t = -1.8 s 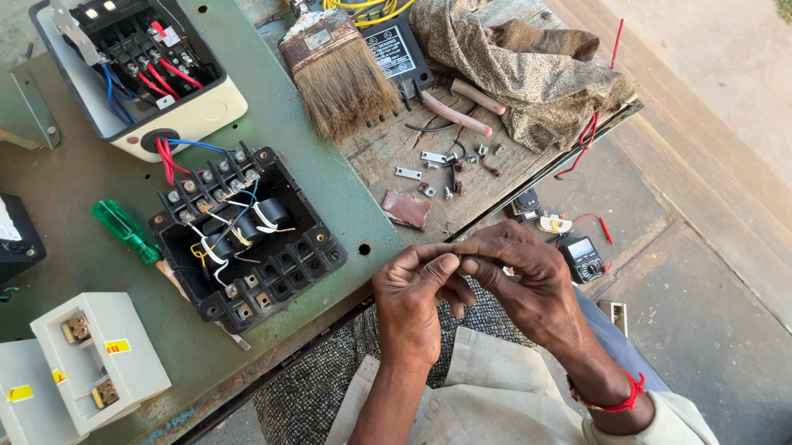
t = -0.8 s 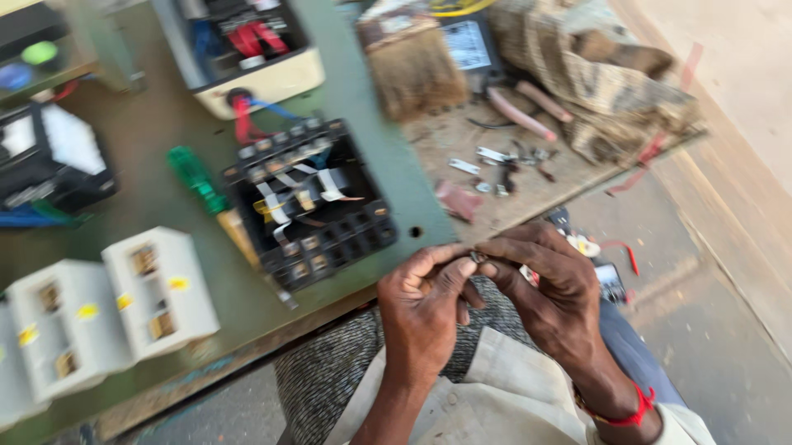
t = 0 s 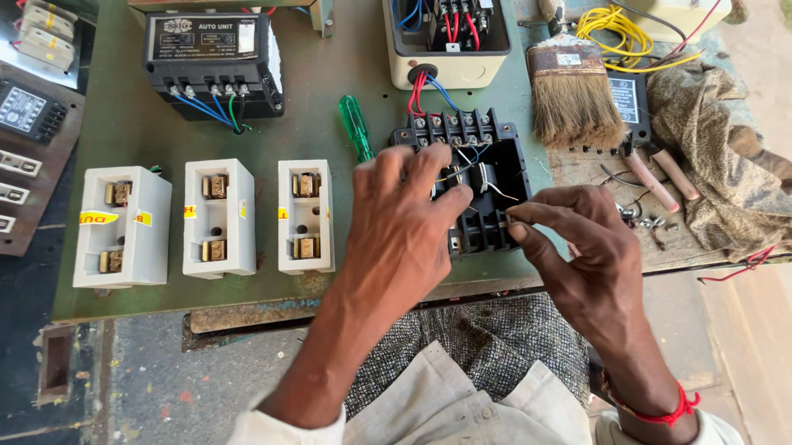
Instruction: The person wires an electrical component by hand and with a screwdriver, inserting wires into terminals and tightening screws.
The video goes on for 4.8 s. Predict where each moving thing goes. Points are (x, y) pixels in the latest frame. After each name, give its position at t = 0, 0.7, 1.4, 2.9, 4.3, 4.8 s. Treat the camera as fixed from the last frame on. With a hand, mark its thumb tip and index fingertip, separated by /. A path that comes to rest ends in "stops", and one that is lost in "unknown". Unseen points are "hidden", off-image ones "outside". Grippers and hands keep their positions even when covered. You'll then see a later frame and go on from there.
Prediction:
small metal terminal screw: (509, 219) (461, 208) hidden hidden hidden hidden
left hand: (437, 223)/(462, 194) (435, 203)/(458, 209) (441, 207)/(453, 200) (440, 202)/(452, 197) stops
right hand: (513, 234)/(515, 207) (471, 221)/(465, 198) (462, 225)/(453, 207) (460, 222)/(452, 202) (462, 213)/(454, 197) (463, 214)/(457, 200)

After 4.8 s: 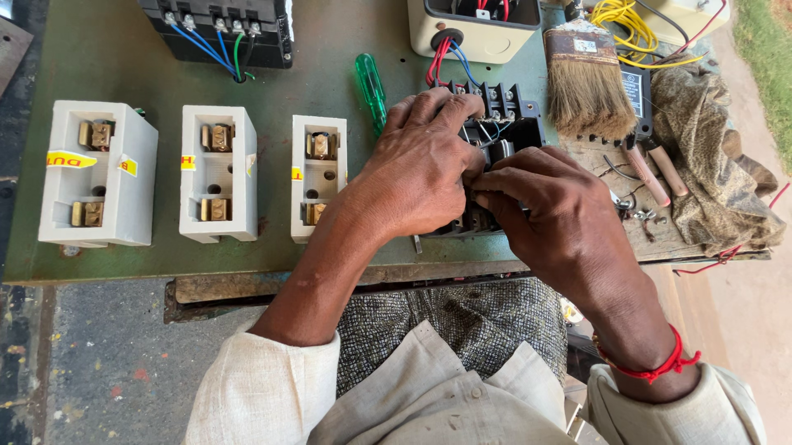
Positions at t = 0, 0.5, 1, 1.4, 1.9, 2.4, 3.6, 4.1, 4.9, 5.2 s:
green-handled screwdriver: (377, 120) (377, 120) (377, 120) (377, 120) (377, 120) (377, 120) (377, 120) (393, 102) (726, 90) (707, 103)
left hand: (458, 184)/(473, 188) (459, 184)/(474, 189) (458, 183)/(475, 188) (460, 186)/(474, 188) (460, 186)/(471, 192) (463, 189)/(473, 191) (454, 188)/(472, 195) (451, 200)/(475, 201) (461, 209)/(469, 194) (470, 227)/(466, 195)
right hand: (484, 199)/(480, 183) (481, 197)/(484, 191) (486, 199)/(483, 186) (482, 200)/(488, 191) (484, 201)/(486, 192) (482, 204)/(490, 195) (508, 129)/(507, 115) (370, 74)/(402, 62) (660, 64)/outside (638, 82)/outside

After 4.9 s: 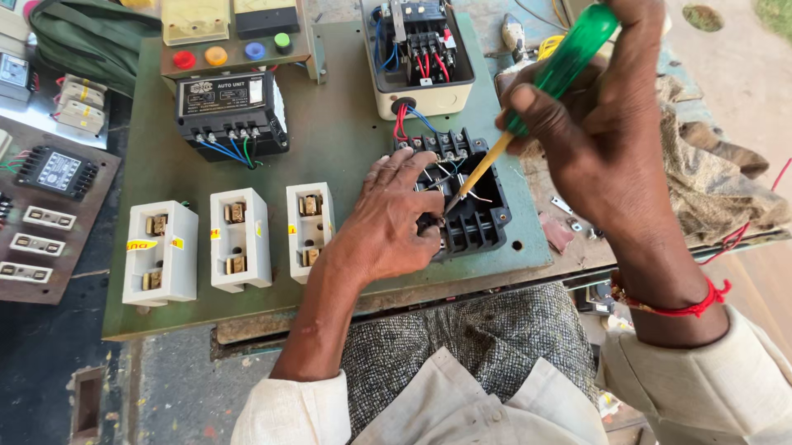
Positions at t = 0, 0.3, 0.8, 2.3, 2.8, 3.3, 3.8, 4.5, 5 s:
green-handled screwdriver: (522, 117) (522, 126) (523, 129) (497, 164) (500, 162) (492, 171) (487, 173) (477, 168) (484, 164)
small metal terminal screw: (442, 218) (441, 221) (441, 220) (438, 221) (435, 223) (429, 228) stops
left hand: (432, 235)/(437, 221) (443, 249)/(435, 223) (442, 247)/(436, 221) (444, 250)/(434, 223) (445, 253)/(435, 212) (454, 261)/(417, 209) (445, 259)/(423, 220) stops
right hand: (518, 97)/outside (509, 112)/(590, 18) (504, 120)/(595, 31) (480, 147)/(523, 74) (506, 146)/(536, 74) (522, 168)/(527, 69) (509, 177)/(509, 78) (476, 137)/(528, 52) (481, 137)/(529, 64)

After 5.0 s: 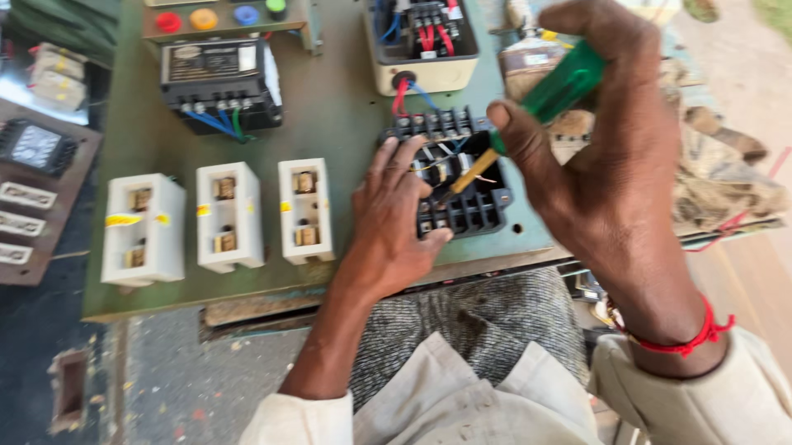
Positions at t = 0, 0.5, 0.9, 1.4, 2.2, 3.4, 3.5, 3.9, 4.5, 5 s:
green-handled screwdriver: (512, 131) (501, 130) (493, 138) (500, 134) (511, 135) (505, 142) (499, 132) (496, 125) (500, 127) (485, 127)
right hand: (499, 108)/(563, 21) (493, 134)/(527, 25) (508, 145)/(537, 48) (479, 118)/(542, 19) (501, 111)/(553, 29) (484, 118)/(532, 40) (480, 118)/(527, 46) (504, 108)/(542, 1) (485, 124)/(536, 24) (480, 119)/(518, 22)

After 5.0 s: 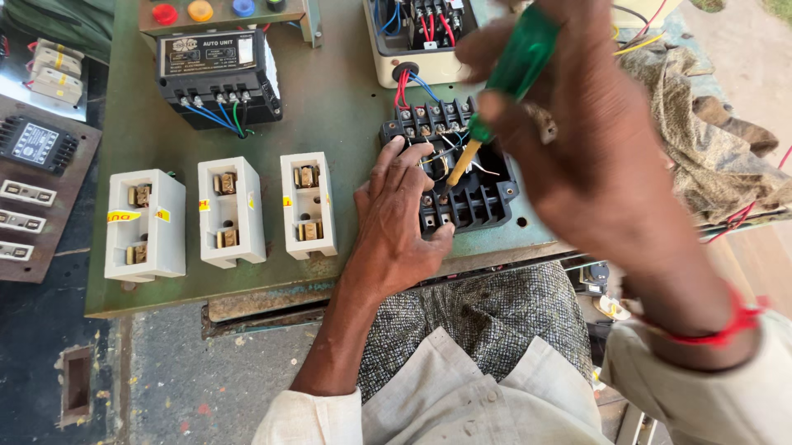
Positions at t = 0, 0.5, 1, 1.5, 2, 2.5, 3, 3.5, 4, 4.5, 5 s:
green-handled screwdriver: (488, 120) (506, 117) (516, 122) (503, 116) (514, 120) (488, 124) (476, 126) (479, 122) (483, 150) (504, 129) (498, 122)
left hand: (446, 230)/(430, 189) (448, 230)/(429, 190) (446, 230)/(428, 191) (445, 232)/(429, 192) (446, 232)/(429, 191) (444, 231)/(430, 187) (446, 230)/(428, 191) (447, 232)/(429, 192) (447, 236)/(432, 197) (457, 242)/(428, 162) (460, 238)/(446, 195)
right hand: (482, 111)/(520, 10) (499, 98)/outside (485, 110)/(542, 32) (500, 84)/outside (512, 90)/(556, 17) (458, 112)/(500, 24) (466, 128)/(471, 28) (464, 65)/(469, 50) outside/(557, 98) outside/(553, 56) outside/(544, 55)

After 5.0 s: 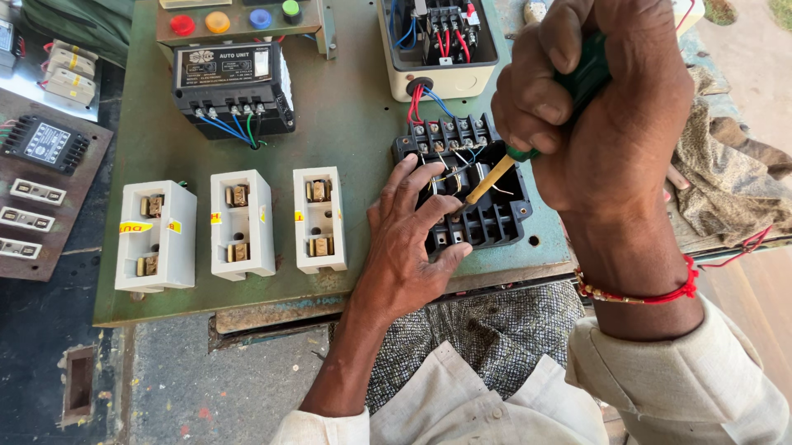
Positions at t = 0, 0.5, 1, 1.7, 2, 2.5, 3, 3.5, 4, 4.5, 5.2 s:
green-handled screwdriver: (522, 148) (525, 145) (491, 185) (505, 184) (510, 163) (543, 132) hidden hidden hidden (496, 178) (494, 190)
left hand: (471, 254)/(457, 210) (468, 253)/(457, 216) (462, 256)/(454, 214) (488, 248)/(469, 187) (521, 185)/(509, 152) (548, 183)/(530, 138) (521, 215)/(532, 176) (526, 183)/(513, 175) (530, 218)/(533, 160) (496, 204)/(493, 194) (481, 204)/(493, 193)
right hand: outside/(570, 83) (569, 35)/(550, 132) (593, 23)/(548, 135) (605, 15)/(568, 114) (532, 45)/(495, 116) (562, 149)/(527, 190) outside/(537, 104) (583, 69)/(562, 166) outside/(550, 131) (559, 1)/(553, 126) (590, 81)/(595, 140)

